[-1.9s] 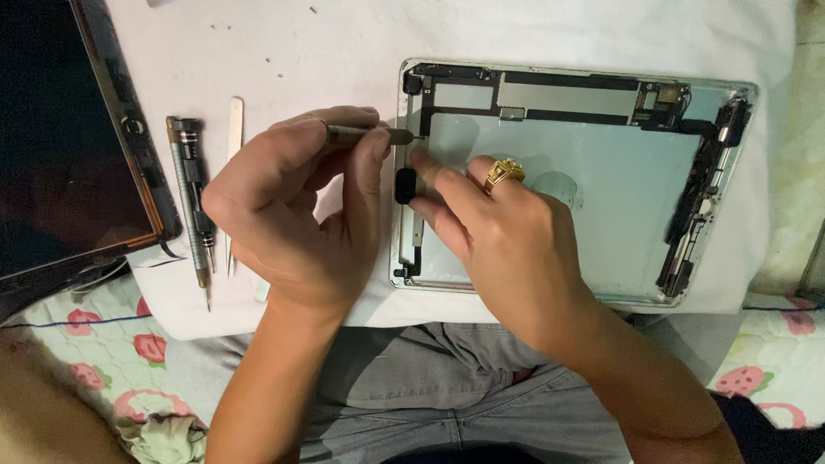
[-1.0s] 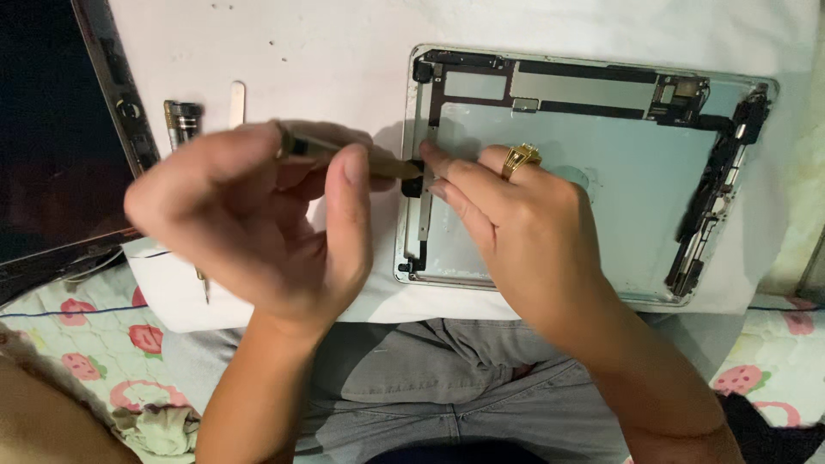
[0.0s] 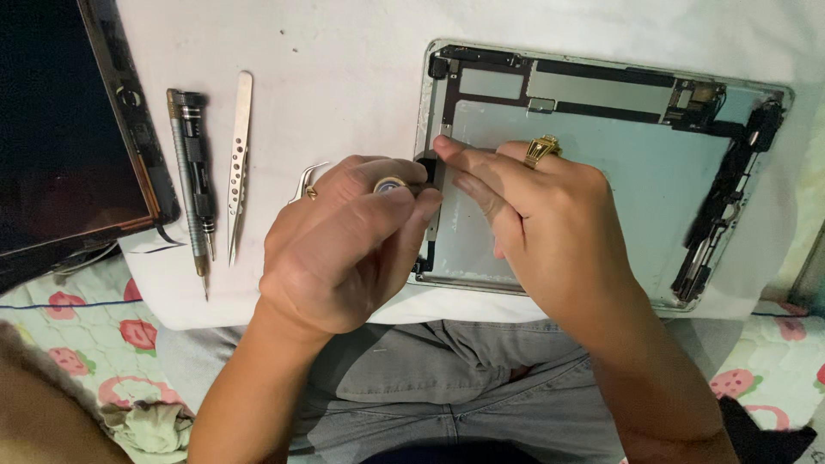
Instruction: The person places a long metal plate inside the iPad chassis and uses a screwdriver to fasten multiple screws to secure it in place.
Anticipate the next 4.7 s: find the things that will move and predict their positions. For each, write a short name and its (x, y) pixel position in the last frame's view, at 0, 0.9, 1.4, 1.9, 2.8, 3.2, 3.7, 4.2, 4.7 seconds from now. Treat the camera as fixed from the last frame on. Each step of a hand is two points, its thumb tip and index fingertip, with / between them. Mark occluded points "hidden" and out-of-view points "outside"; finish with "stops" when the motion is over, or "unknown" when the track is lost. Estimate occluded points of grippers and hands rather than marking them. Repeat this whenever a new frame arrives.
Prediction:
brass precision screwdriver: (405, 189) (450, 228) (434, 225) (362, 137) (367, 136) (367, 134) (366, 135) (393, 136) (410, 128)
left hand: (427, 201)/(409, 210) (453, 220)/(449, 255) (454, 208)/(429, 249) (382, 152)/(281, 110) (386, 150)/(296, 112) (387, 150)/(296, 112) (388, 153)/(293, 110) (404, 159)/(398, 121) (422, 146)/(382, 119)
right hand: (458, 179)/(439, 142) (505, 203)/(447, 153) (494, 190)/(445, 148) (447, 182)/(443, 153) stops

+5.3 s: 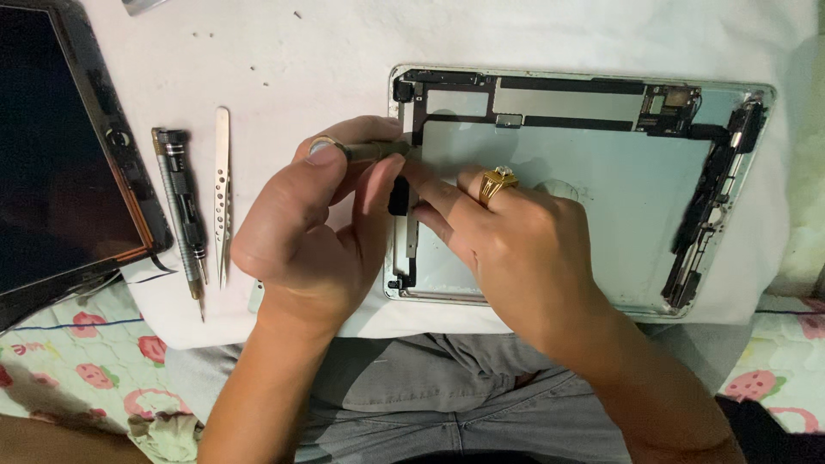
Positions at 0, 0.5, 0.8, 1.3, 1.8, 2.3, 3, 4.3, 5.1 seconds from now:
brass precision screwdriver: (363, 151) (362, 151) (364, 152) (362, 149) (360, 147) (362, 148) (372, 153) (383, 142) (386, 143)
left hand: (385, 170)/(325, 157) (385, 169)/(327, 151) (384, 169)/(331, 152) (380, 166)/(333, 147) (381, 168)/(326, 145) (381, 170)/(332, 144) (386, 176)/(351, 153) (376, 160)/(399, 139) (386, 165)/(388, 146)
right hand: (420, 201)/(409, 162) (421, 203)/(411, 162) (421, 202)/(410, 163) (421, 205)/(410, 163) (421, 205)/(429, 158) (418, 208)/(429, 152) (414, 206)/(429, 148) (414, 203)/(427, 139) (411, 205)/(431, 140)

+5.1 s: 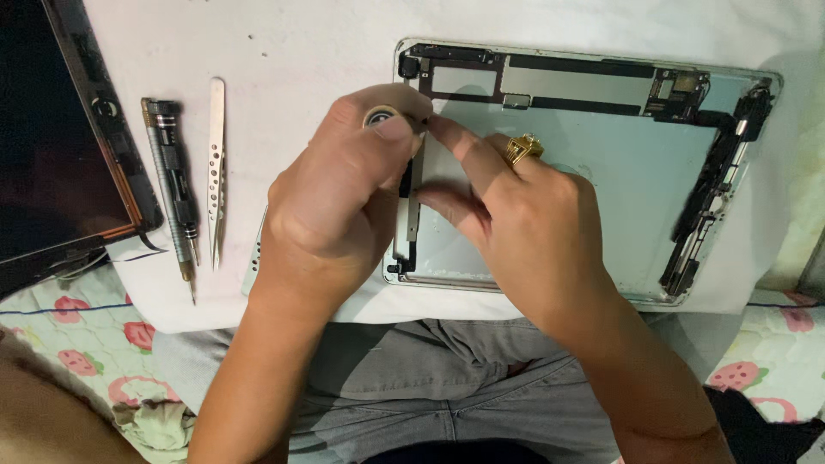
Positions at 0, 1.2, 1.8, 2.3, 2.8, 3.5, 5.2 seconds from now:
brass precision screwdriver: (397, 121) (282, 181) (313, 158) (321, 166) (76, 133) (97, 84) (106, 1)
left hand: (394, 146)/(399, 124) (321, 182)/(168, 161) (319, 180)/(237, 139) (324, 190)/(243, 146) (139, 125)/(1, 102) (100, 93)/(95, 89) (66, 59)/(131, 26)
right hand: (416, 191)/(438, 123) (414, 237)/(430, 183) (411, 225)/(443, 219) (411, 235)/(448, 224) (428, 197)/(434, 188) (348, 107)/(363, 112) unknown

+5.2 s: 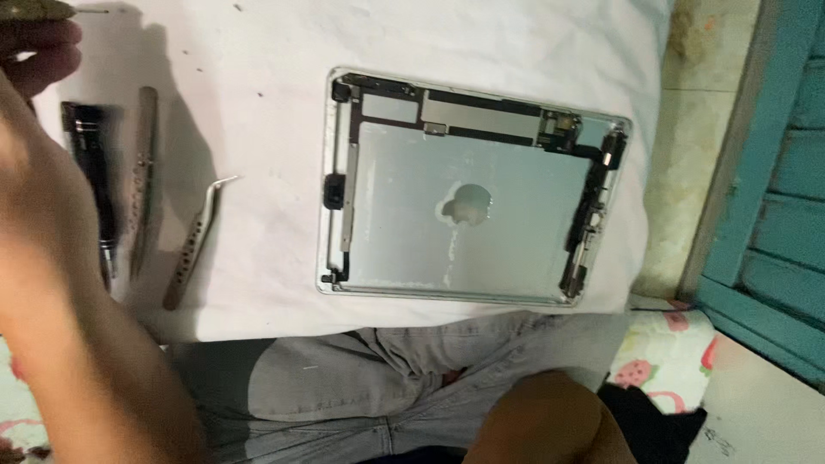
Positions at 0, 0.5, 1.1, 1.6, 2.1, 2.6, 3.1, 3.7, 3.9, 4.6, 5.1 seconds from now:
brass precision screwdriver: (23, 9) (31, 18) (43, 32) (135, 119) (225, 181) (233, 181) (238, 180) (227, 134) (290, 127) (317, 142) (323, 142)
left hand: outside/(50, 35) outside/(37, 29) outside (118, 115)/(109, 95) (216, 186)/(219, 168) (224, 185)/(226, 172) (229, 184)/(230, 171) (254, 145)/(112, 73) (311, 143)/(270, 120) (334, 160)/(298, 128) (337, 161)/(306, 129)

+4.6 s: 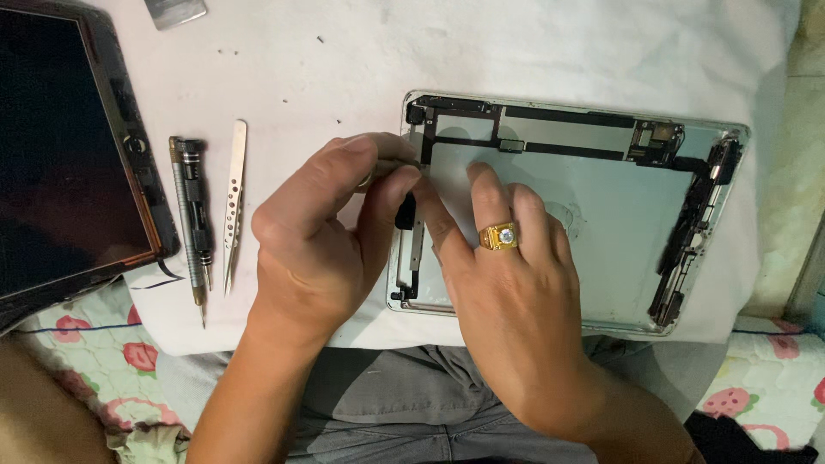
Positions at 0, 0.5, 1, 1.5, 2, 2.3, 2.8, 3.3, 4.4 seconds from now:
brass precision screwdriver: (384, 168) (390, 167) (393, 167) (396, 170) (400, 155) (402, 146) (349, 132) (351, 162) (349, 172)
left hand: (399, 183)/(367, 157) (402, 183)/(374, 157) (402, 185)/(379, 169) (401, 188)/(386, 171) (410, 189)/(433, 176) (401, 171)/(393, 99) (376, 150)/(273, 77) (378, 180)/(270, 108) (368, 191)/(257, 116)
right hand: (464, 230)/(420, 179) (463, 231)/(420, 180) (454, 240)/(420, 180) (464, 236)/(417, 180) (459, 230)/(436, 190) (456, 237)/(422, 185) (441, 233)/(443, 187) (439, 210)/(456, 212) (438, 212)/(458, 219)

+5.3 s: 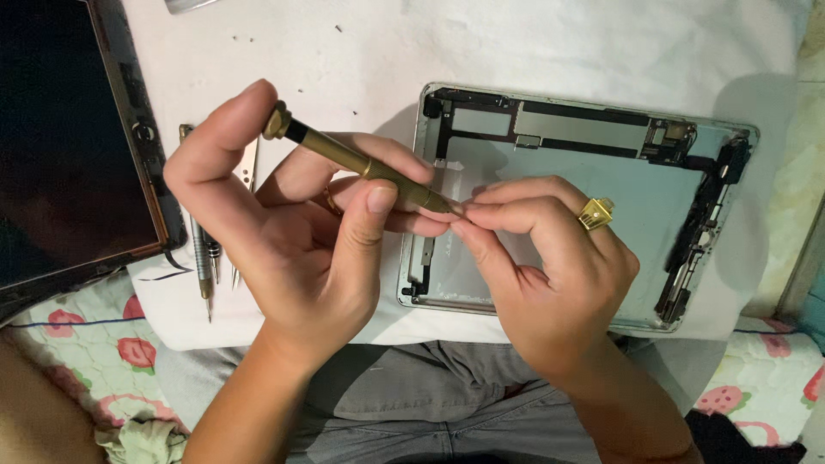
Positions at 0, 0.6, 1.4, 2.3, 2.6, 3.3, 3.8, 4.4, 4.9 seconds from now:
brass precision screwdriver: (365, 166) (369, 174) (404, 164) (411, 162) (411, 161) (452, 168) (415, 159) (402, 146) (393, 145)
left hand: (379, 186)/(269, 115) (383, 194)/(272, 126) (405, 179)/(356, 144) (417, 180)/(389, 143) (411, 179)/(395, 142) (463, 186)/(463, 161) (396, 162)/(429, 151) (394, 161)/(334, 113) (391, 161)/(318, 97)
right hand: (454, 206)/(478, 216) (451, 209)/(479, 218) (457, 205)/(464, 159) (444, 203)/(456, 163) (442, 205)/(455, 161) (447, 197)/(458, 162) (442, 202)/(457, 160) (446, 201)/(464, 171) (461, 183)/(476, 194)

